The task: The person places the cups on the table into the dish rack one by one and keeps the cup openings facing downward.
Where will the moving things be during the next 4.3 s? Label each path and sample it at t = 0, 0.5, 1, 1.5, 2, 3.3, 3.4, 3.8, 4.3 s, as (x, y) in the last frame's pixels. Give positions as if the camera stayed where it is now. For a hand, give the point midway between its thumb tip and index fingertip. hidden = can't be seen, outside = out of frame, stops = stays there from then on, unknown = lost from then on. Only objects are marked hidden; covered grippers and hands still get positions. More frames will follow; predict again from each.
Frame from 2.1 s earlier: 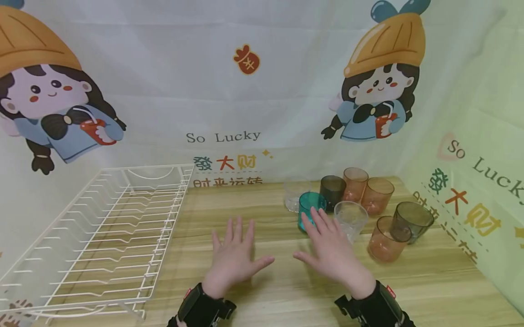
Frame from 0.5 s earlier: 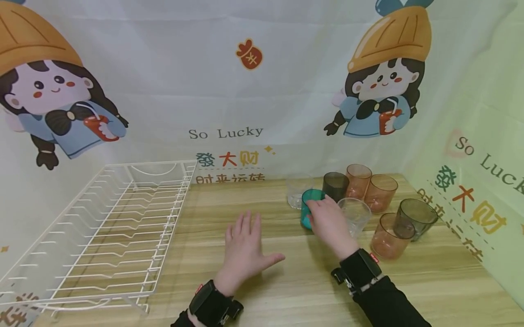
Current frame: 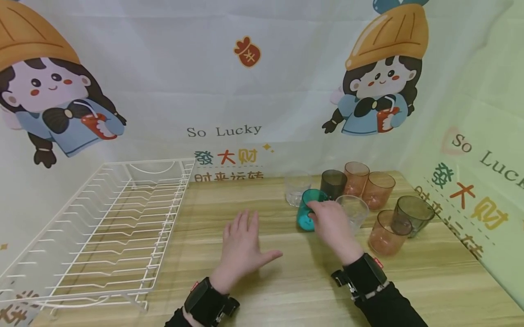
teal plastic cup: (309, 209) (306, 207) (304, 201) (301, 195) (294, 194) (287, 192) (287, 192) (284, 195) (278, 197)
left hand: (262, 226) (263, 221) (264, 212) (264, 203) (267, 197) (268, 192) (268, 192) (267, 193) (259, 194)
right hand: (299, 207) (298, 204) (299, 199) (300, 194) (297, 193) (295, 192) (295, 192) (298, 194) (301, 196)

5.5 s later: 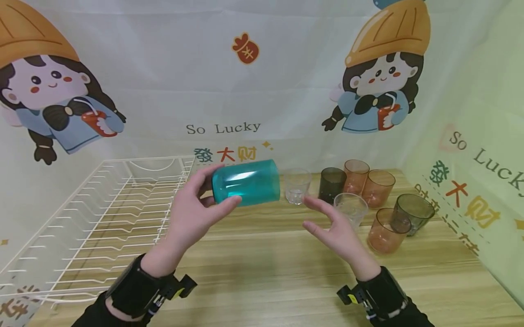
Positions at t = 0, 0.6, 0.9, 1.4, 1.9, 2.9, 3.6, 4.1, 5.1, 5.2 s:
teal plastic cup: (246, 183) (212, 159) (196, 149) (174, 144) (163, 151) (137, 173) (129, 178) stops
left hand: (228, 181) (198, 155) (182, 145) (161, 141) (153, 145) (134, 166) (131, 170) (129, 172) (126, 168) (125, 168)

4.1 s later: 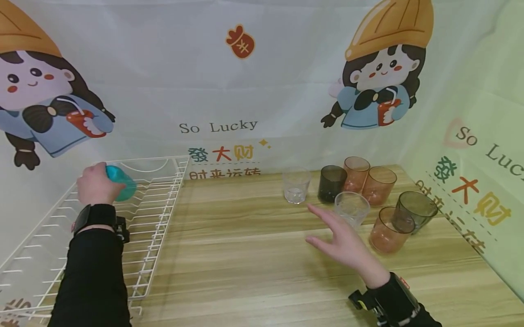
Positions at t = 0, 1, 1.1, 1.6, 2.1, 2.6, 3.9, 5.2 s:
teal plastic cup: (119, 183) (116, 182) (115, 181) (114, 179) (112, 180) (112, 181) (106, 183) (106, 183)
left hand: (120, 174) (117, 170) (115, 170) (115, 172) (110, 175) (112, 175) (116, 166) (154, 156)
right hand: (298, 218) (299, 219) (299, 219) (299, 220) (299, 220) (299, 220) (308, 216) (324, 209)

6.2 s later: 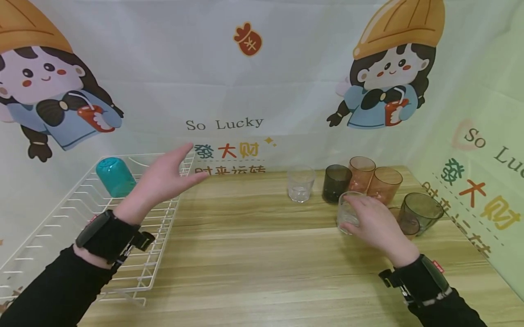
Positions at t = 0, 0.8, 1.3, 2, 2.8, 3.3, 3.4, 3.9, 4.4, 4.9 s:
large clear faceted cup: (353, 213) (352, 212) (353, 212) (343, 211) (319, 199) (311, 186) (310, 184) (305, 172) (302, 161) (299, 160)
left hand: (199, 159) (217, 173) (223, 183) (232, 191) (245, 190) (250, 183) unknown
right hand: (331, 207) (328, 210) (331, 211) (328, 210) (308, 204) (304, 196) (304, 194) (304, 185) (306, 176) (306, 174)

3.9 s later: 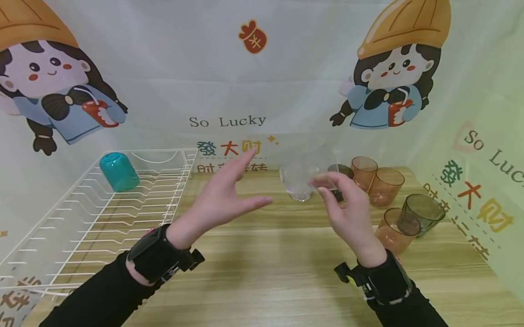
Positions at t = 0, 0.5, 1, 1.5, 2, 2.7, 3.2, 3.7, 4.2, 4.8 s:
large clear faceted cup: (307, 171) (304, 160) (302, 159) (300, 159) (299, 158) (295, 158) (292, 160) (283, 161) (272, 160) (260, 161)
left hand: (258, 172) (269, 163) (275, 160) (276, 162) (277, 161) (273, 160) (271, 161) (262, 161) (252, 161) (241, 163)
right hand: (306, 184) (308, 175) (308, 173) (306, 174) (306, 174) (301, 177) (299, 182) (299, 188) (297, 197) (297, 203)

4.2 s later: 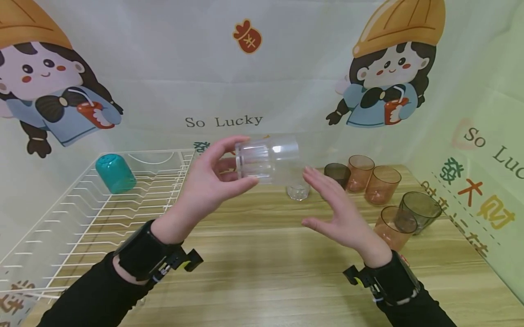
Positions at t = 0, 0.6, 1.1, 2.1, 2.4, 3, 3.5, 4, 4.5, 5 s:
large clear faceted cup: (267, 160) (255, 161) (237, 158) (189, 142) (178, 141) (154, 145) (142, 150) (145, 155) (149, 161) (151, 167)
left hand: (247, 161) (236, 163) (219, 158) (179, 141) (170, 138) (151, 136) (144, 140) (149, 146) (153, 150) (155, 157)
right hand: (293, 196) (294, 203) (296, 207) (302, 214) (302, 214) (306, 216) (306, 217) (307, 217) (310, 217) (312, 219)

